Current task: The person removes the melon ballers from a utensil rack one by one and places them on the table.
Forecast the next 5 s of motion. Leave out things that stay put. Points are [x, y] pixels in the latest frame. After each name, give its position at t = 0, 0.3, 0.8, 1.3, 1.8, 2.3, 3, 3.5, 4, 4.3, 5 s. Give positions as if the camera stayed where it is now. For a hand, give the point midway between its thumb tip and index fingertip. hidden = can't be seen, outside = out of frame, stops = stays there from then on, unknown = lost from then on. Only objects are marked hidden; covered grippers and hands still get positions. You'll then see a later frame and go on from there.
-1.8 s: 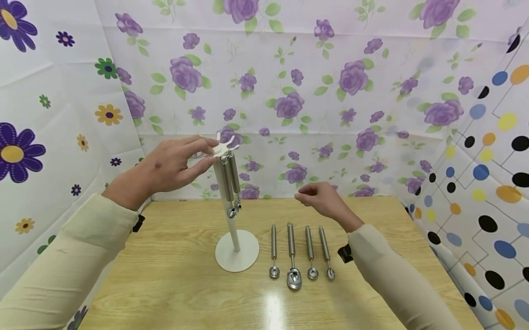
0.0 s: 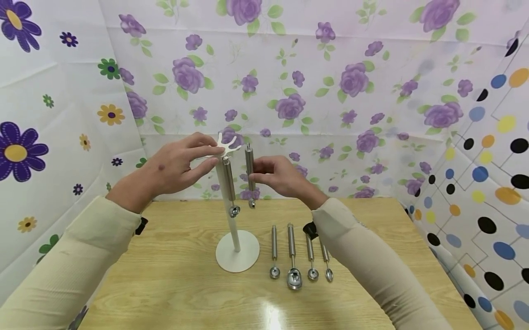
steel melon baller: [250, 175] [267, 180] [298, 190] [317, 199] [338, 209] [345, 226] [346, 241] [346, 249] stops
right hand: [245, 173] [261, 178] [290, 187] [308, 197] [327, 208] [334, 222] [336, 234] [335, 242] [332, 243] [335, 238] [303, 202]

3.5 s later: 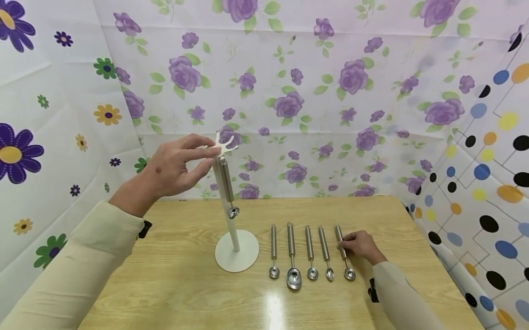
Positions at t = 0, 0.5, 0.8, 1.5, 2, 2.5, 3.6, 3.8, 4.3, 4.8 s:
steel melon baller: [228, 186] [228, 186] [228, 186] [228, 186] [228, 186] [233, 182] [273, 188] [286, 192] [322, 207] [349, 227]
right hand: [335, 241] [332, 242] [335, 237] [302, 202] [267, 189] [228, 183] [267, 191] [279, 193] [313, 207] [341, 222]

